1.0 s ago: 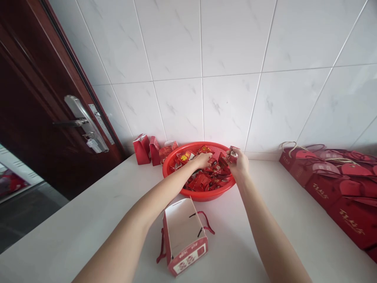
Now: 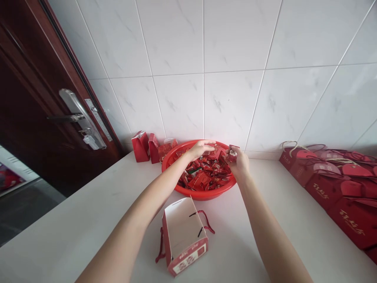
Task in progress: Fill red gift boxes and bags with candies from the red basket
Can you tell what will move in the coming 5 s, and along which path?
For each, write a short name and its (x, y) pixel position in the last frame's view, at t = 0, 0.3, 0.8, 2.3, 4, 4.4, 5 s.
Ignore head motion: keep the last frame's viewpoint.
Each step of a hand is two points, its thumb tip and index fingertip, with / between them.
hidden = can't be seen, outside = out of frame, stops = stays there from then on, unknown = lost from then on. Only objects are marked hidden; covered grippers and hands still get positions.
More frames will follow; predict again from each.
left hand: (216, 152)/(218, 145) (216, 152)/(223, 149) (218, 146)/(218, 153) (218, 151)/(216, 154) (215, 162)/(214, 159) (219, 160)/(218, 157) (218, 160)/(215, 160)
right hand: (229, 146)/(231, 149) (219, 151)/(224, 150) (218, 149)/(226, 153) (220, 148)/(226, 151) (223, 150)/(224, 149) stops

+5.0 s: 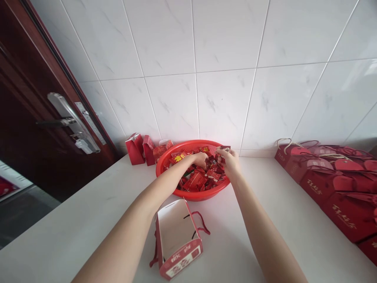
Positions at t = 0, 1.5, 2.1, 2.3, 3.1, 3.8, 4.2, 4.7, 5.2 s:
left hand: (214, 160)/(212, 160) (204, 149)/(192, 156) (204, 163)/(208, 160) (202, 168)/(213, 168) (207, 176)/(215, 172) (213, 151)/(214, 150) (214, 151)/(215, 150) (185, 168)/(198, 166) (190, 169)/(200, 169)

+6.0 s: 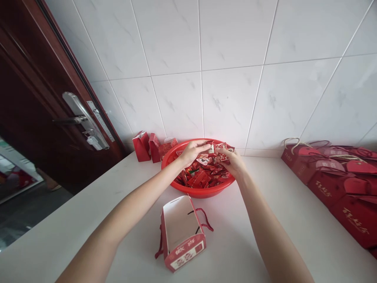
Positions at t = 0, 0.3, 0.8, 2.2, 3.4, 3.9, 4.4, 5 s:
green and white snack packet: hidden hidden hidden hidden (196, 164) (199, 156) (198, 160) (192, 168)
left hand: (214, 146)/(214, 148) (215, 147)/(215, 145) (210, 148)/(210, 146) (201, 154)/(201, 147) (199, 169)/(204, 166) (197, 154)/(200, 151) (193, 155)/(195, 152) (188, 182)/(194, 179)

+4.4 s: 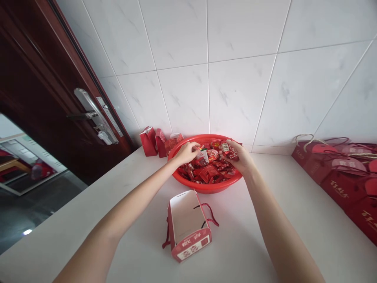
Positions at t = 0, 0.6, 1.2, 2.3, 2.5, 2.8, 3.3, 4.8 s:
handful of red wrapped candies: (229, 151) (229, 151) (230, 151) (227, 151) (216, 152) (214, 156) (225, 161) (216, 174)
green and white snack packet: (203, 156) (198, 163) stops
small orange-red candy packet: hidden hidden hidden (198, 156) (192, 154) (185, 161) (186, 175) (186, 232)
left hand: (199, 150)/(201, 148) (193, 177)/(199, 174) (207, 166)/(204, 167) (201, 155)/(197, 155) (197, 152)/(192, 153) (190, 156)/(188, 158) (193, 166)/(194, 164) (183, 220)/(187, 206)
right hand: (226, 140)/(227, 141) (225, 140)/(227, 142) (224, 140)/(226, 143) (216, 146)/(219, 147) (201, 157)/(204, 153) (193, 167)/(198, 156) (194, 178)/(207, 156) (186, 201)/(194, 177)

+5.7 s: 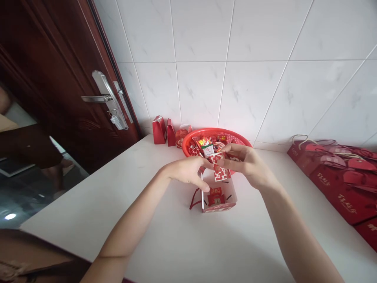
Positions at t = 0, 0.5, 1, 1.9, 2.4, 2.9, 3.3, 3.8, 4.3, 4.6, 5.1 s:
open red gift box with cord handles: (215, 191) (217, 189) (217, 193) (228, 198) stops
handful of red wrapped candies: (223, 167) (218, 199) (218, 199) hidden hidden hidden hidden hidden hidden hidden hidden
dark red square candy packet: (234, 160) (241, 158) (222, 177) (264, 166) (263, 153) (272, 148) (268, 149) (235, 153) hidden hidden hidden
right hand: (215, 163)/(222, 161) (237, 147)/(233, 151) (217, 168)/(212, 171) (257, 155)/(257, 156) (262, 142)/(262, 144) (272, 138)/(270, 140) (267, 138)/(265, 141) (234, 152)/(230, 152) (229, 152)/(227, 153) stops

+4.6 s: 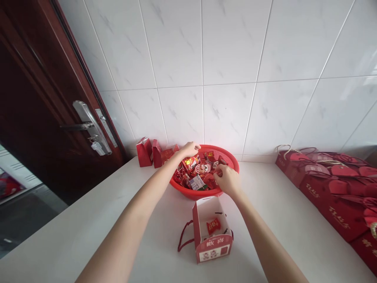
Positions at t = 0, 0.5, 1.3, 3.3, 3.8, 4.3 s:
red and gold snack packet: hidden hidden (218, 156) (213, 210) (206, 220) (203, 220)
left hand: (195, 154)/(201, 150) (211, 153)/(210, 153) (216, 155)/(211, 159) (195, 221)/(195, 221) (194, 240)/(197, 223) (195, 239)/(193, 221)
right hand: (217, 174)/(215, 174) (216, 174)/(214, 174) (216, 162)/(218, 160) (225, 199)/(216, 203) (221, 204)/(207, 208) (219, 218)/(221, 223)

